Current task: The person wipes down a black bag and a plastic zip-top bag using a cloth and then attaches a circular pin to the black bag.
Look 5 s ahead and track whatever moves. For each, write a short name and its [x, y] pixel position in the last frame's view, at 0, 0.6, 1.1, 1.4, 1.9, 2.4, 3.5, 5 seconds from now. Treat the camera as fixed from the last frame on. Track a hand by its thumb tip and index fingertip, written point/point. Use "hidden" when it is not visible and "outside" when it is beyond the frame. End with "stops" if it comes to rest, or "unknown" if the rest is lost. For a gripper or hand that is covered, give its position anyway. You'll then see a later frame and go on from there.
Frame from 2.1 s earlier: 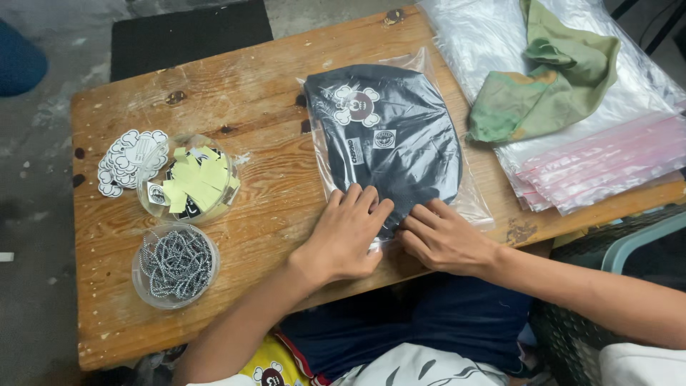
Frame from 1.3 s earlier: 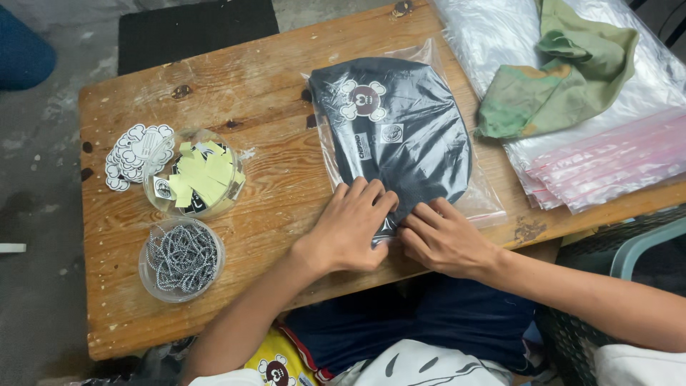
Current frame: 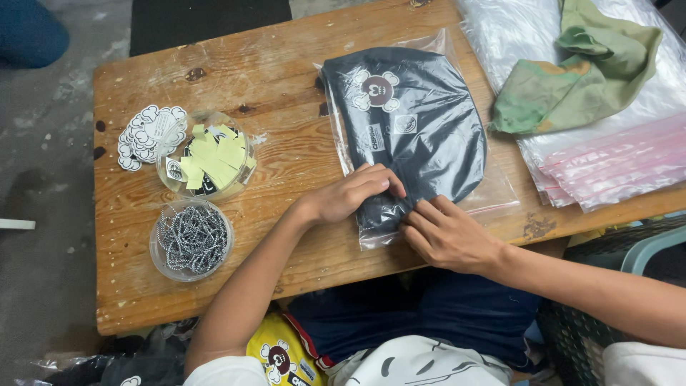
black bag in clear zip-top packaging with stickers: [406, 133] [404, 131] [405, 130] [407, 129] [408, 133] [420, 141] [409, 199] [394, 199]
left hand: [389, 181]/[403, 197] [388, 180]/[404, 197] [390, 178]/[406, 195] [390, 179]/[406, 194] [412, 210]/[427, 183] [400, 224]/[397, 209] [372, 200]/[366, 183] [396, 197]/[398, 150]
right hand: [405, 231]/[417, 234] [393, 234]/[408, 232] [387, 234]/[398, 234] [385, 238]/[392, 236] [415, 127]/[423, 118] [427, 41]/[450, 64] [425, 217]/[419, 145] [392, 252]/[401, 174]

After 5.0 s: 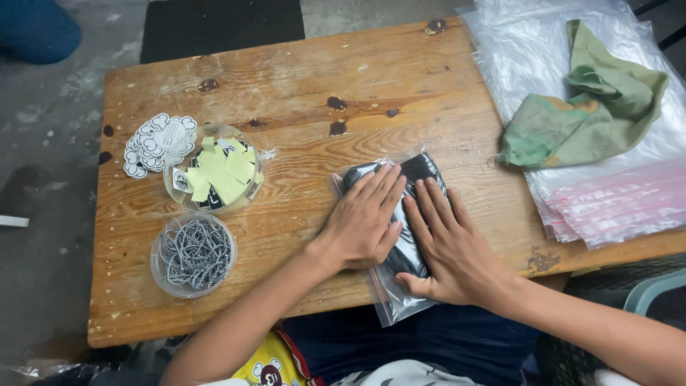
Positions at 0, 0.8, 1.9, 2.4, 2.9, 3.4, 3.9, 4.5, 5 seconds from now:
black bag in clear zip-top packaging with stickers: [399, 227] [411, 237] [414, 237] [416, 238] [416, 238] [416, 238] [413, 231] [401, 228] outside
left hand: [401, 225]/[405, 178] [408, 270]/[403, 249] [399, 269]/[401, 250] [401, 269]/[404, 249] [400, 269]/[405, 249] [399, 268]/[406, 247] [368, 227]/[339, 211] [288, 274]/[252, 261] outside
right hand: [394, 280]/[407, 202] [403, 214]/[416, 190] [335, 175]/[351, 181] [332, 178]/[342, 184] [335, 189]/[341, 188] [342, 172]/[345, 174] [377, 240]/[390, 183] [519, 172]/[520, 179] outside

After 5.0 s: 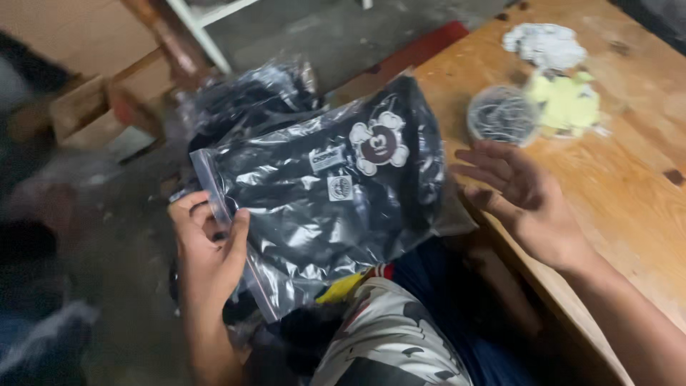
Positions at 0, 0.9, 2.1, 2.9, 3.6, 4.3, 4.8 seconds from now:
green cloth: outside outside outside outside outside outside [684, 257]
left hand: [243, 213]/[208, 197] outside outside [671, 222]/[680, 197] outside [678, 240]/outside [667, 241]/outside
right hand: [475, 192]/[475, 151] outside outside outside outside outside outside

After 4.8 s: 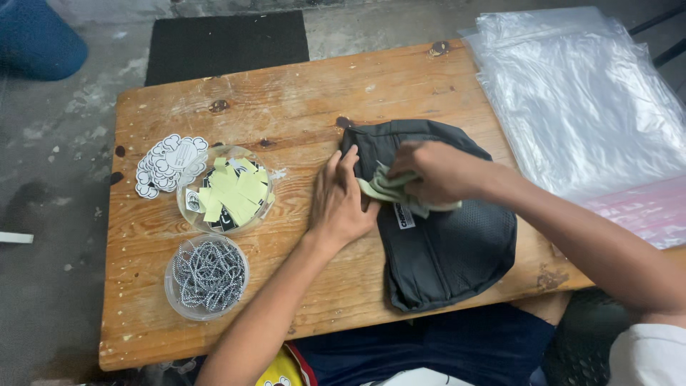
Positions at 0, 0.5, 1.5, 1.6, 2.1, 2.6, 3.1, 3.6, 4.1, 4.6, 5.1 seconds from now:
green cloth: [394, 189] [386, 185] [452, 329] [458, 312] [402, 155] [451, 179] [479, 285] [447, 234] [468, 170] [428, 228] [390, 134]
left hand: [376, 201]/[358, 158] [368, 197]/[365, 154] [375, 192]/[371, 157] [377, 191]/[373, 157] [415, 219]/[400, 192] [411, 220]/[405, 182] [412, 219]/[407, 180] [410, 218]/[405, 179] [409, 220]/[405, 179] [401, 214]/[396, 176] [377, 196]/[371, 166]
right hand: [408, 188]/[391, 176] [397, 200]/[387, 187] [455, 317]/[441, 324] [465, 306]/[452, 301] [416, 163]/[401, 134] [480, 180]/[471, 161] [503, 299]/[496, 258] [444, 255]/[447, 220] [477, 172]/[473, 157] [445, 272]/[433, 231] [393, 164]/[386, 139]

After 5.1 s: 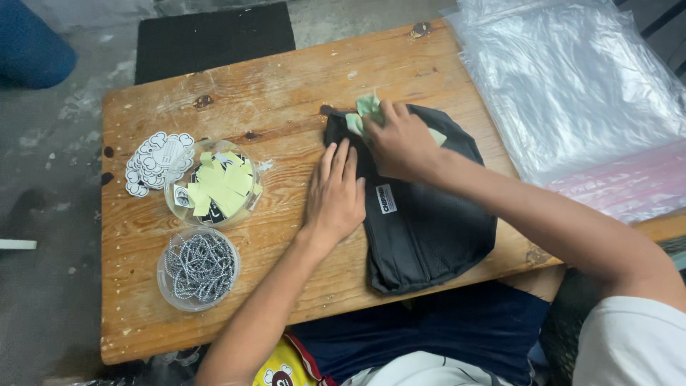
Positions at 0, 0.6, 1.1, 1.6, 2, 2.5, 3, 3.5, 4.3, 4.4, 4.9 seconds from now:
green cloth: [373, 118] [456, 239] [492, 148] [504, 120] [475, 124] [525, 288] [514, 214] [454, 144] [481, 209] [473, 247] [441, 254]
left hand: [362, 180]/[355, 150] [379, 184]/[380, 152] [422, 208]/[417, 179] [467, 150]/[475, 139] [468, 140]/[473, 142] [466, 137]/[474, 142] [458, 164]/[470, 144] [386, 181]/[380, 154] [373, 184]/[375, 151] stops
right hand: [377, 147]/[368, 123] [473, 240]/[447, 217] [508, 146]/[496, 115] [530, 125]/[518, 95] [489, 126]/[470, 122] [528, 296]/[522, 301] [534, 214]/[506, 182] [474, 167]/[460, 136] [494, 243]/[481, 202] [484, 283]/[468, 244] [469, 267]/[449, 234]

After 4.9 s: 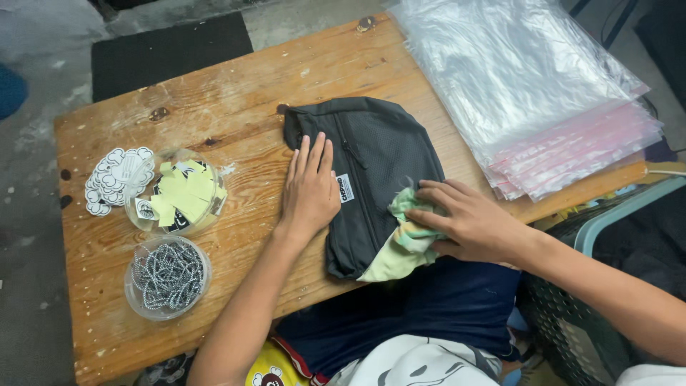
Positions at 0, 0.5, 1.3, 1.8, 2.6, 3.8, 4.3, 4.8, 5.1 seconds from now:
black zippered bag with white label: [373, 188] [370, 133] [364, 169] stops
green cloth: [405, 234] [455, 89] [352, 55] [325, 112] [351, 140] [389, 119] [438, 173] [374, 227] [383, 227]
left hand: [332, 177]/[330, 144] [309, 174]/[304, 197] [323, 175]/[318, 143] [328, 176]/[322, 150] [337, 177]/[333, 146] [336, 182]/[353, 154] stops
right hand: [433, 243]/[409, 213] [466, 104]/[474, 113] [384, 68]/[363, 44] [337, 135]/[328, 120] [374, 151]/[360, 131] [412, 120]/[405, 106] [468, 186]/[457, 159] [391, 257]/[387, 239] [407, 238]/[399, 223]

